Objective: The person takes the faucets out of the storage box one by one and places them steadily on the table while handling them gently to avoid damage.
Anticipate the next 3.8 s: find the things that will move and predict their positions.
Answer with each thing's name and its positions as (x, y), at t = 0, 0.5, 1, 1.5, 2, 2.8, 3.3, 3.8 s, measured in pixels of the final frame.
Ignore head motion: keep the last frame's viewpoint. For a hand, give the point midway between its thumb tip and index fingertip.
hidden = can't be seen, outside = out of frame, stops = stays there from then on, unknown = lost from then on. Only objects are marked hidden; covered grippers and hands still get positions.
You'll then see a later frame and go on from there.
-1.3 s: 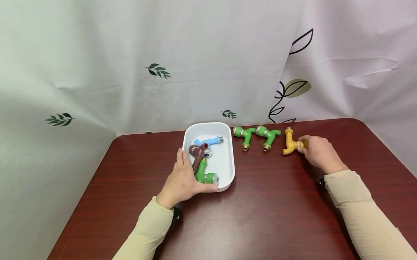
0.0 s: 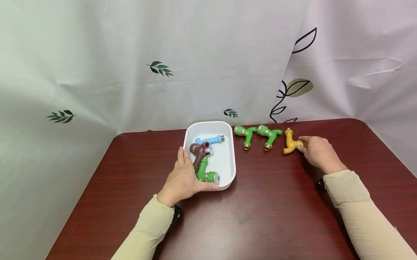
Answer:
right hand: (300, 144) (300, 143) (294, 135) (262, 134) (239, 138) (214, 146) (206, 151) (204, 154)

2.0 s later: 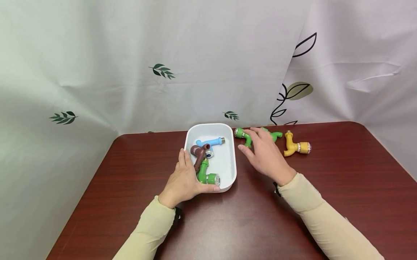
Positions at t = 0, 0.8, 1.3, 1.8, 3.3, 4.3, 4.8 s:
brown faucet: (201, 154) (201, 154) (201, 154) (200, 154) (206, 165) (208, 173) (210, 168)
right hand: (240, 140) (215, 148) (207, 153) (205, 155) (205, 165) (207, 166) (212, 158)

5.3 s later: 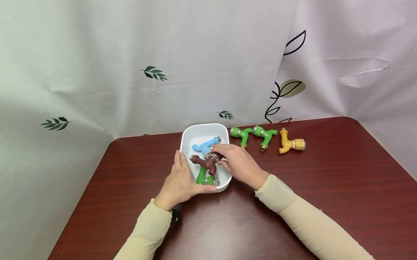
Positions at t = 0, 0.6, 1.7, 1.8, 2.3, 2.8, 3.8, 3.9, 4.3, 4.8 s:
brown faucet: (208, 163) (218, 155) (248, 159) (251, 160) (264, 166) (277, 172) (288, 175) (288, 176) (289, 176) (292, 176)
right hand: (212, 157) (223, 149) (256, 155) (259, 156) (273, 163) (286, 170) (300, 174) (300, 176) (302, 177) (304, 176)

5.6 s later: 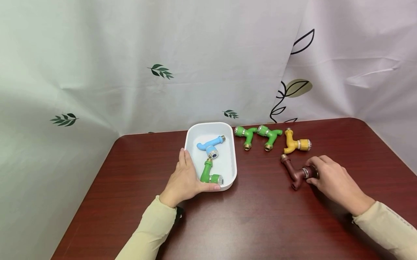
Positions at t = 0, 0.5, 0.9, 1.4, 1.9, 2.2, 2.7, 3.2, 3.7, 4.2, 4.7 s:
right hand: (308, 175) (308, 175) (307, 173) (297, 169) (265, 162) (246, 162) (227, 165) (214, 169) (210, 177) stops

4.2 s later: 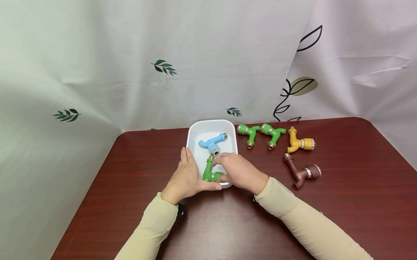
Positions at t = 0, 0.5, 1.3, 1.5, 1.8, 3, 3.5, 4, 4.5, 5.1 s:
green faucet: (208, 175) (208, 174) (208, 173) (208, 173) (209, 172) (211, 162) (215, 159) (226, 158) (237, 159) (248, 163)
right hand: (213, 175) (214, 174) (214, 179) (217, 180) (217, 178) (217, 165) (220, 161) (234, 161) (244, 162) (256, 166)

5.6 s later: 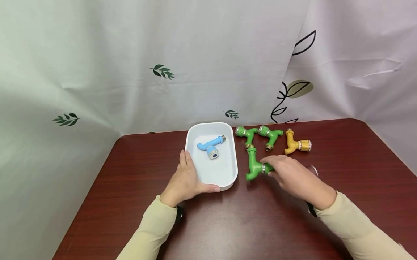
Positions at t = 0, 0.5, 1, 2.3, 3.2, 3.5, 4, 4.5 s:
green faucet: (255, 167) (260, 172) (263, 174) stops
right hand: (263, 170) (268, 174) (272, 176) (273, 177) (265, 169) (258, 167) (244, 162) (231, 161)

